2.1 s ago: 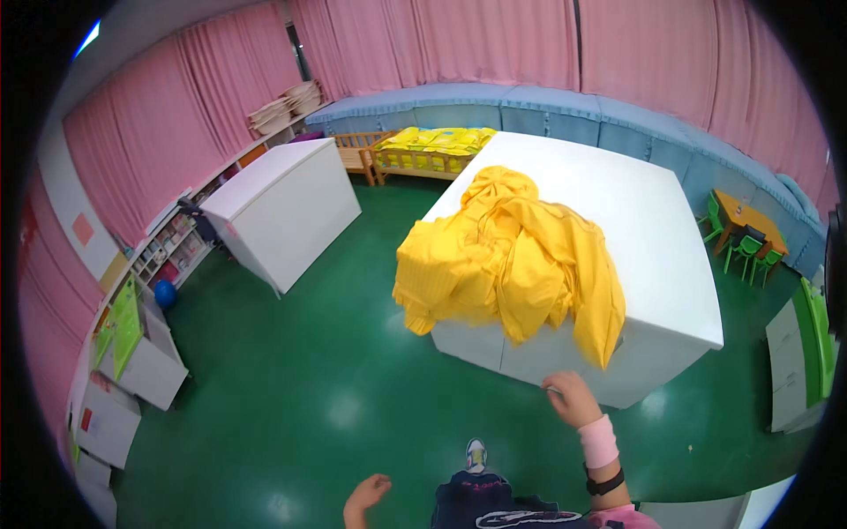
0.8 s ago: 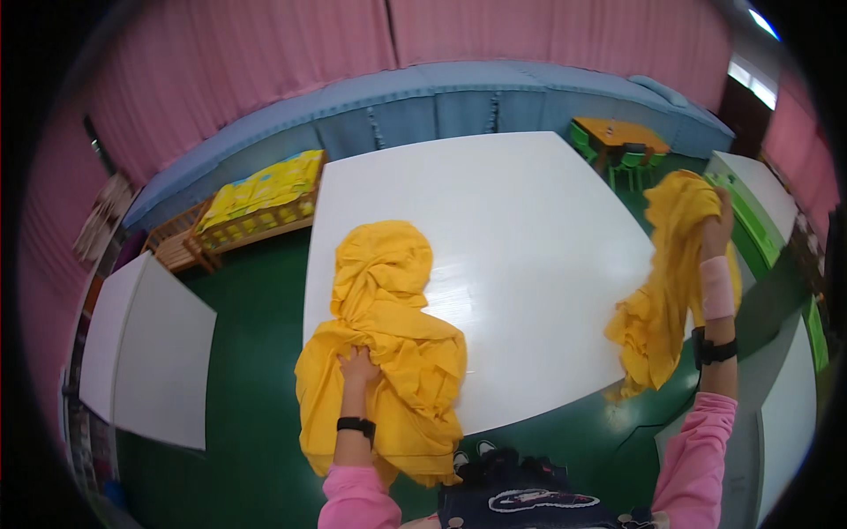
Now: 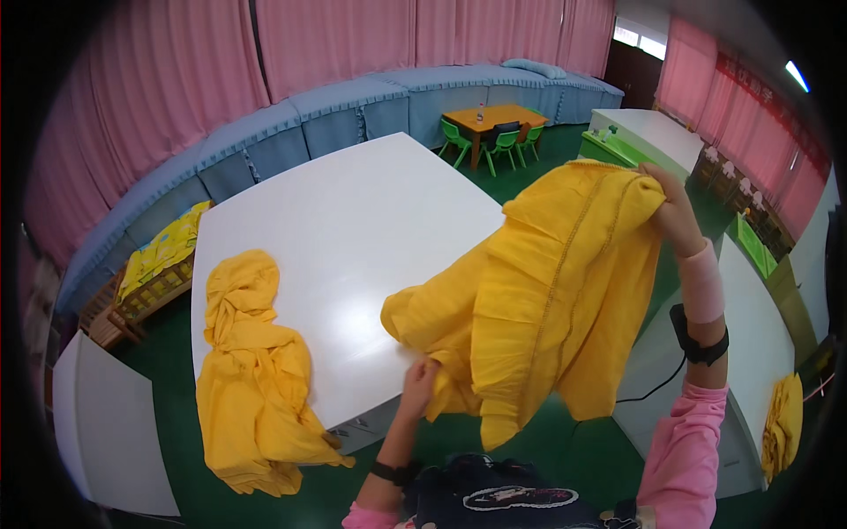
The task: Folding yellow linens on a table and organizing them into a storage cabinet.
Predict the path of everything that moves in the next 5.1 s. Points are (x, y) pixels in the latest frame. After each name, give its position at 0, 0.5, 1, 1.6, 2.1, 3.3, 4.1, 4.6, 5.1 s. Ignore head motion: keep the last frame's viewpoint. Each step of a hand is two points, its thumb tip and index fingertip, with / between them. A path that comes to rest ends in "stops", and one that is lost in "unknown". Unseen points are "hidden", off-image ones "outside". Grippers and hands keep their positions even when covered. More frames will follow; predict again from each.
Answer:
yellow ruffled sheet: (543, 298) (538, 345) (524, 372) (547, 371) (352, 197) (393, 283) (425, 271) (595, 264) (597, 249)
left hand: (436, 361)/(440, 357) (284, 365)/(281, 354) (186, 484)/(195, 472) (86, 422)/(90, 402) (206, 264)/(193, 248) (367, 442)/(354, 443) (415, 421)/(410, 414) (393, 506)/(358, 463) (343, 518)/(341, 458)
right hand: (634, 189)/(637, 189) (644, 268)/(632, 264) (666, 275)/(660, 269) (633, 175)/(629, 175) (480, 164)/(479, 137) (489, 362)/(490, 356) (552, 348)/(546, 341) (699, 265)/(693, 257) (702, 260)/(697, 258)

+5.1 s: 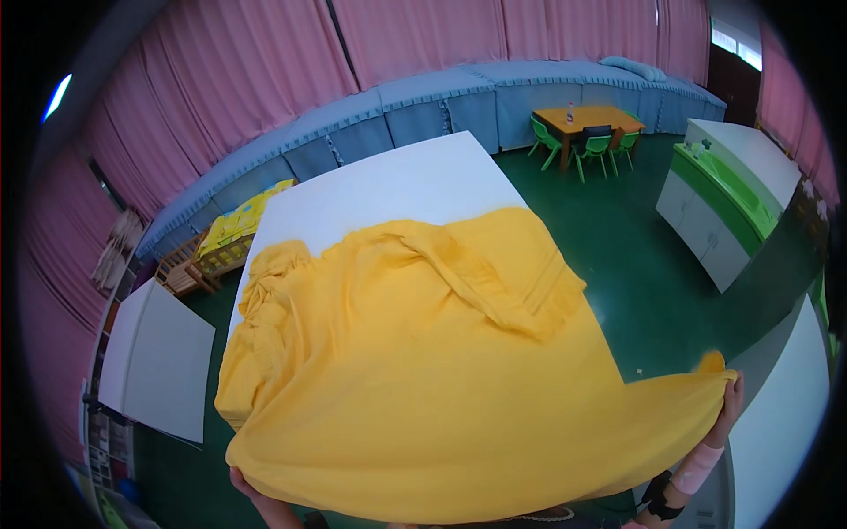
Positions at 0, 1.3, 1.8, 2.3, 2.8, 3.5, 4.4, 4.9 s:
yellow ruffled sheet: (443, 377) (451, 283) (405, 230) (383, 287) (393, 298) (430, 308) (439, 280) (368, 101)
left hand: (229, 468)/(247, 436) (366, 323)/(362, 302) (367, 326)/(362, 304) (362, 349)/(357, 334) (364, 368)/(359, 352) (309, 323)/(308, 314) (371, 304)/(370, 300) (416, 291)/(418, 286)
right hand: (732, 379)/(728, 372) (614, 348)/(602, 345) (598, 120)/(595, 113) (394, 330)/(390, 328) (464, 329)/(476, 322) (546, 266)/(537, 260) (524, 218)/(524, 211) (439, 34)/(433, 23)

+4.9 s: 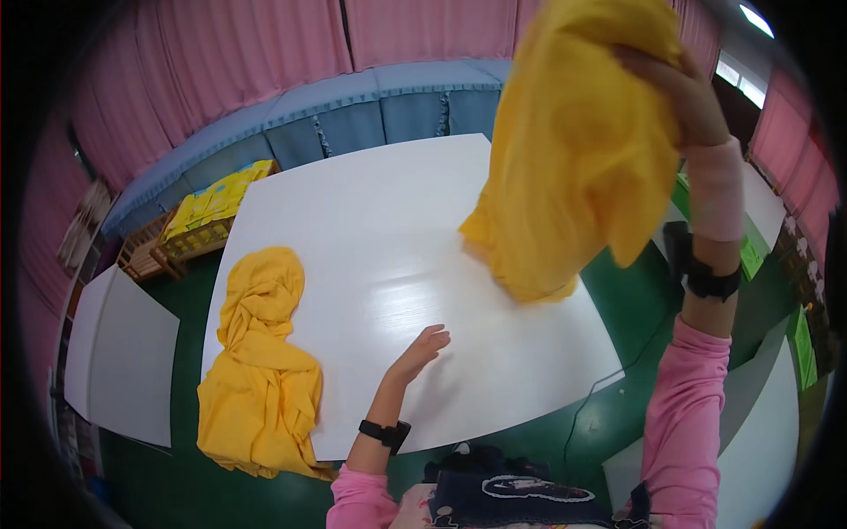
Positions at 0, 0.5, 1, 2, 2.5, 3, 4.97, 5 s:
yellow ruffled sheet: (576, 152) (437, 341) (450, 332) (532, 398) (680, 519) hidden hidden hidden
left hand: (445, 339)/(440, 327) (345, 387)/(354, 379) (364, 382)/(363, 379) (433, 420)/(449, 414) (698, 480)/(699, 485) unknown
right hand: (630, 66)/(612, 42) (359, 404)/(343, 385) (518, 293)/(530, 267) (592, 422)/(585, 404) outside unknown

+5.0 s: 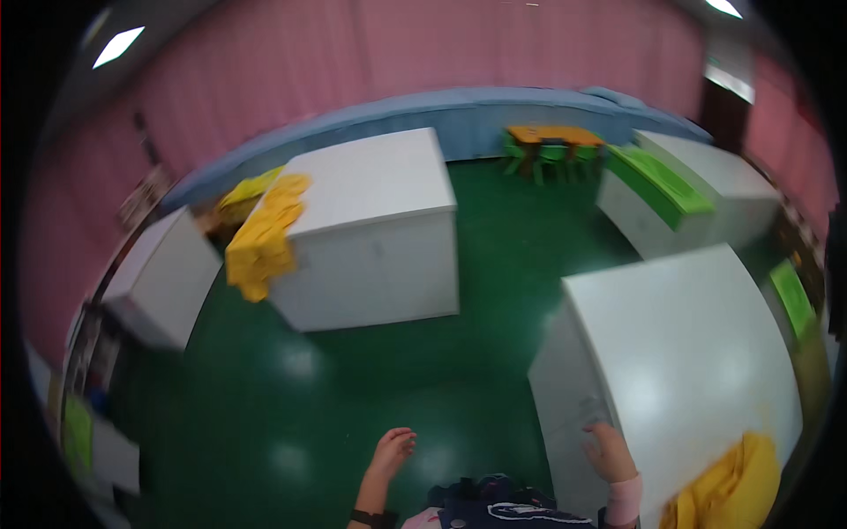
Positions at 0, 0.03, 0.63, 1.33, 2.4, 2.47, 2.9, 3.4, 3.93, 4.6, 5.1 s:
yellow ruffled sheet: (265, 235) (265, 235) (265, 235) (265, 235) (298, 227) (309, 241) (302, 260) (276, 236) (287, 116) (323, 214) (341, 221)
left hand: (408, 438)/(410, 434) (394, 437)/(395, 433) (300, 400)/(301, 398) (248, 306)/(248, 306) (241, 242)/(237, 238) (244, 252)/(238, 245) (236, 290)/(239, 288) (216, 222)/(220, 225) (218, 133)/(221, 132) (240, 236)/(239, 235) (229, 272)/(233, 277)
right hand: (591, 445)/(593, 431) (571, 436)/(572, 422) (390, 313)/(390, 307) (301, 252)/(305, 249) (401, 181)/(404, 184) (409, 195)/(413, 198) (384, 257)/(399, 262) (323, 180)/(328, 180) (359, 77)/(358, 78) (463, 223)/(476, 224) (391, 265)/(385, 276)

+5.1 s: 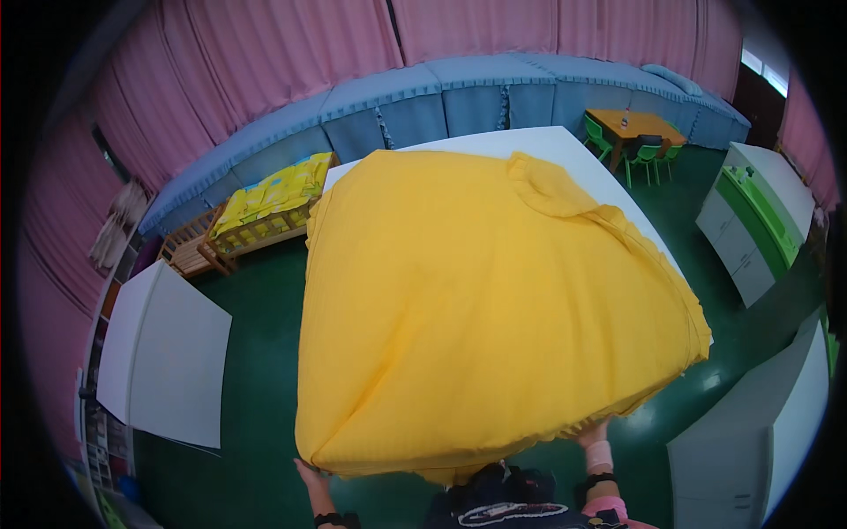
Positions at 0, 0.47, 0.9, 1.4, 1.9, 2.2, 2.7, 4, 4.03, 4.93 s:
yellow ruffled sheet: (476, 311) (460, 315) (456, 330) (449, 398) (458, 394) (419, 286) (447, 226) (527, 226) (525, 235) (523, 298)
left hand: (298, 458)/(302, 453) (326, 454)/(333, 447) (319, 467)/(329, 460) (233, 496)/(235, 480) (184, 417)/(192, 408) (180, 231)/(192, 222) (356, 252)/(348, 234) (524, 388)/(527, 362) (519, 392)/(522, 369) (407, 356)/(412, 341)
right hand: (611, 410)/(584, 412) (522, 422)/(504, 420) (502, 429)/(491, 422) (671, 481)/(664, 477) (736, 403)/(726, 404) (636, 129)/(636, 134) (590, 219)/(599, 195) (476, 262)/(465, 254) (473, 301)/(461, 292) (650, 343)/(642, 344)

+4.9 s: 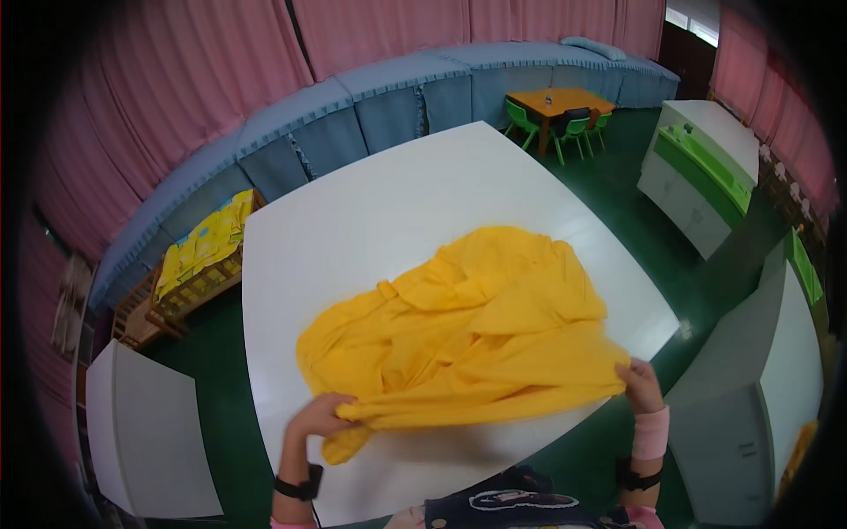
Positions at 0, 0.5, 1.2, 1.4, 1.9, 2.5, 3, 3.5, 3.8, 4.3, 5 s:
yellow ruffled sheet: (470, 337) (455, 339) (548, 244) (562, 98) (461, 345) (460, 382) (472, 376) (583, 411) (696, 489) hidden hidden
left hand: (360, 426)/(362, 409) (343, 356)/(323, 342) (356, 397)/(367, 392) (359, 402)/(373, 401) (374, 408)/(383, 402) (369, 407)/(357, 407) (437, 420)/(430, 404) (551, 448)/(545, 434) (676, 479)/(677, 468) (751, 500)/(751, 496) unknown
right hand: (617, 368)/(607, 367) (583, 311)/(609, 287) (625, 136)/(621, 116) (565, 44)/(551, 11) (412, 422)/(396, 396) (555, 372)/(570, 355) (542, 399)/(523, 401) (596, 461)/(602, 440) (699, 520)/(703, 508) unknown

